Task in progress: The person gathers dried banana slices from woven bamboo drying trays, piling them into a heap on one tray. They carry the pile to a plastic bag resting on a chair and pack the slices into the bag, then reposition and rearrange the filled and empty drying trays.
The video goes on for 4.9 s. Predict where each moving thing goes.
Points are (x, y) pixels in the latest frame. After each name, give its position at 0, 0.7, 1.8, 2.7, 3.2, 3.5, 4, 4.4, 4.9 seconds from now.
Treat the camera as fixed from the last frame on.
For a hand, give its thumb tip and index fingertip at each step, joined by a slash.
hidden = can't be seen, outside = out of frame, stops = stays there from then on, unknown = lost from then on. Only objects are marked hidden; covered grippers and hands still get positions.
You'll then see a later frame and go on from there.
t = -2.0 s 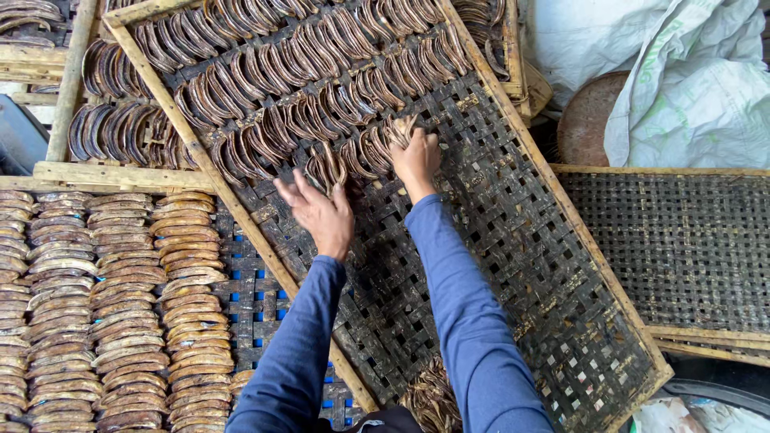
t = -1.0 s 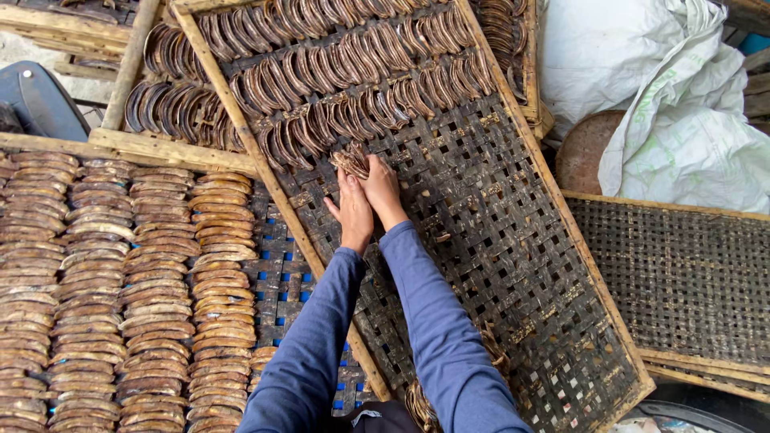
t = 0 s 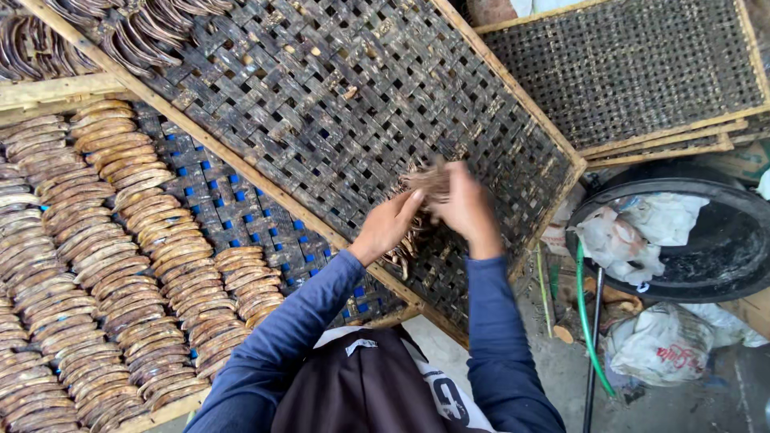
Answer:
bunch of dried banana slices: (423, 192) (412, 199) (386, 204) (386, 208) (392, 208) (395, 206) (351, 194) (169, 302) (24, 318)
left hand: (415, 199)/(414, 197) (396, 203)/(384, 178) (397, 211)/(358, 225) (372, 217)/(354, 232) (402, 218)/(354, 221) (402, 219)/(367, 205) (355, 216)/(316, 185) (165, 331)/(134, 303) (9, 351)/outside
right hand: (428, 199)/(442, 174) (391, 214)/(408, 175) (403, 203)/(409, 182) (400, 223)/(406, 178) (409, 222)/(403, 188) (409, 220)/(404, 183) (368, 218)/(362, 170) (194, 308)/(190, 264) (52, 328)/(58, 276)

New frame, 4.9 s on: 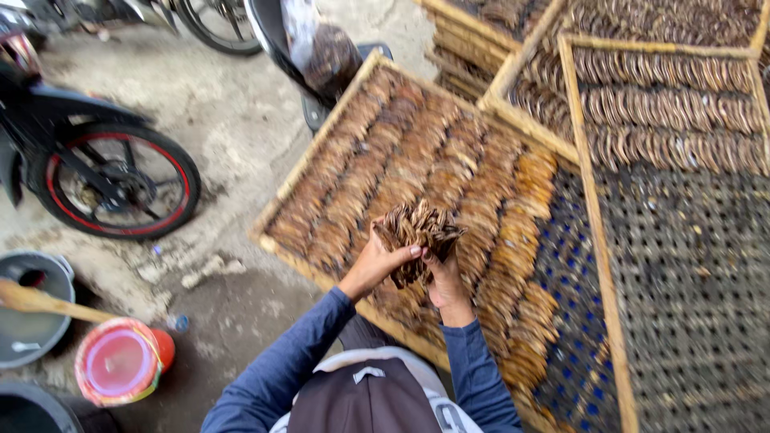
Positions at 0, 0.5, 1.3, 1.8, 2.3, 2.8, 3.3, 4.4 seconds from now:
bunch of dried banana slices: (419, 235) (290, 62) outside outside outside outside outside outside
left hand: (417, 248)/(396, 218) (350, 187)/(332, 155) (205, 85)/(208, 72) (253, 49)/(247, 51) (300, 37)/(296, 45) (321, 53)/(332, 65) (320, 54)/(315, 73) (328, 59)/(315, 73)
right hand: (425, 253)/(435, 226) (362, 189)/(372, 166) (212, 86)/(242, 72) (266, 54)/(275, 55) (312, 49)/(314, 60) (321, 54)/(341, 48) (310, 68)/(339, 60) (354, 64)/(356, 63)

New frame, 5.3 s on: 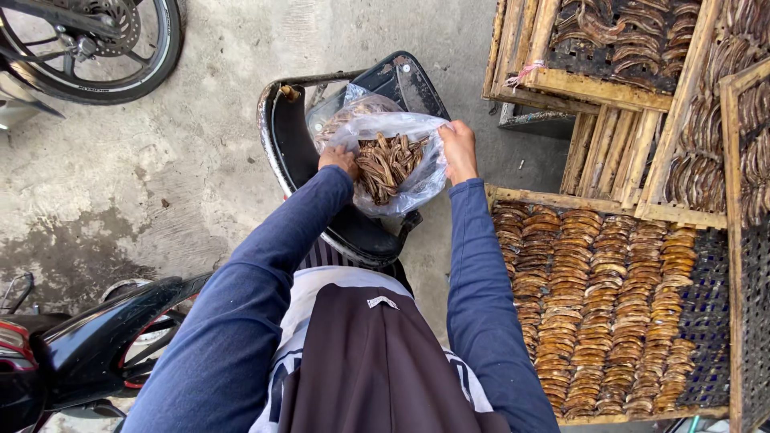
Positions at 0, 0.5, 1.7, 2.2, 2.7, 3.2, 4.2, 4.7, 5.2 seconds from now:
bunch of dried banana slices: (387, 165) (387, 165) (387, 165) (367, 178) (363, 162) (351, 170) hidden hidden hidden
clear plastic bag of banana slices: (385, 156) (388, 153) (369, 172) (370, 178) (361, 173) (353, 180) (342, 137) (348, 136) (369, 131)
left hand: (355, 173)/(355, 166) (360, 164)/(363, 160) (336, 239)/(332, 225) (380, 149)/(410, 114) (340, 155)/(343, 82) (287, 178)/(257, 156) (296, 132)/(246, 94) (304, 124)/(302, 99) (317, 96)/(329, 69)
right hand: (435, 117)/(432, 120) (442, 110)/(445, 115) (407, 163)/(430, 138) (377, 184)/(396, 149) (362, 195)/(352, 176) (421, 209)/(429, 209) (370, 134)/(370, 139) (386, 152)/(381, 145) (404, 178)/(397, 174)

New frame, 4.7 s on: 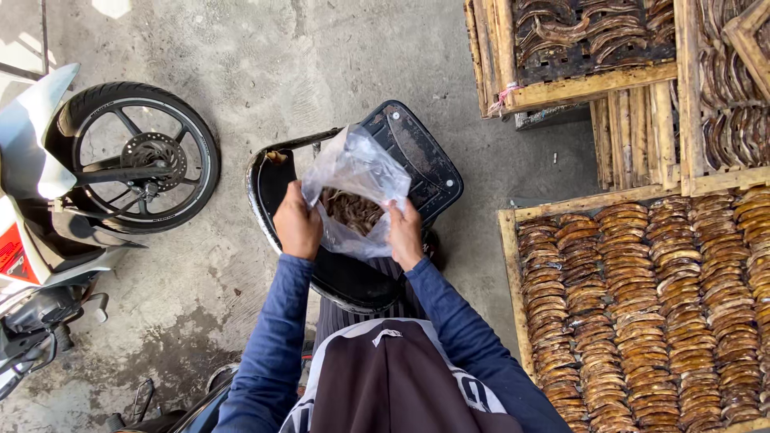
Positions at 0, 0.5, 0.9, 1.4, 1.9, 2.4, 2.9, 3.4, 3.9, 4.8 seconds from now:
clear plastic bag of banana slices: (356, 195) (370, 187) (315, 176) (314, 175) (318, 181) (367, 182) (374, 179) (332, 179) (310, 184) (308, 191)
left hand: (310, 202)/(302, 182) (305, 183)/(306, 159) (245, 158)/(237, 143) (255, 176)/(227, 164) (281, 188)/(289, 182) (301, 174)/(321, 180) (346, 167)/(337, 175) (264, 147)/(285, 148) (321, 209)/(322, 199) (330, 243)/(341, 234)
right hand: (393, 199)/(388, 193) (417, 218)/(410, 215) (369, 196)/(367, 184) (369, 194)/(385, 175) (318, 137)/(314, 120) (428, 132)/(423, 142) (422, 111)/(418, 130) (349, 246)/(343, 218) (356, 194)/(368, 180) (347, 223)/(354, 211)

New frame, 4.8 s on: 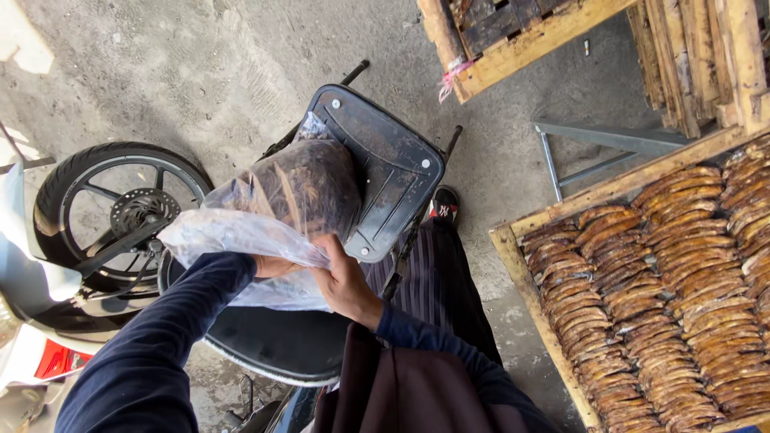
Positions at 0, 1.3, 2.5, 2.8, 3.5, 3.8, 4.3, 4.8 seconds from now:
clear plastic bag of banana slices: (274, 216) (297, 204) (320, 218) (324, 206) (325, 176) (332, 172) (292, 171) (276, 175)
left hand: (316, 268)/(327, 249) (333, 207)/(333, 191) (275, 149)/(252, 146) (275, 157)/(273, 155) (231, 192)/(222, 193) (273, 196)/(267, 188) (194, 204)/(141, 188) (281, 280)/(272, 262)
right hand: (311, 263)/(314, 246) (319, 216)/(325, 200) (308, 194)/(301, 188) (286, 166)/(283, 152) (337, 184)/(340, 182) (310, 189)/(309, 189) (299, 186)/(308, 173) (335, 253)/(343, 217)

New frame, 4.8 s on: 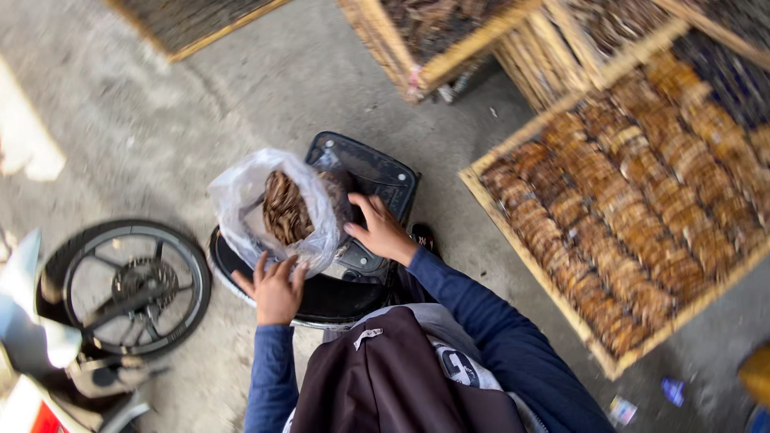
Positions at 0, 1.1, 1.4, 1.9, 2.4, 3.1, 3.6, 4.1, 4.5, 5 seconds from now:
clear plastic bag of banana slices: (283, 210) (246, 194) stops
woven bamboo tray partly filled with dark banana slices: (728, 24) (728, 24) (728, 24) (728, 24) (728, 24) (728, 24) outside outside outside outside
left hand: (304, 266)/(294, 256) (496, 309)/(490, 291) (500, 312)/(495, 294) (507, 300)/(495, 280) (526, 300)/(494, 293) (501, 307)/(480, 324) (586, 249)/(574, 245) (667, 35)/(626, 40) outside/(643, 6) outside/(765, 57)
right hand: (349, 228)/(352, 199) (616, 319)/(624, 303) (605, 350)/(612, 339) (651, 316)/(656, 303) (711, 320)/(706, 308) (761, 130)/(739, 132) (757, 59)/(709, 69) outside outside outside

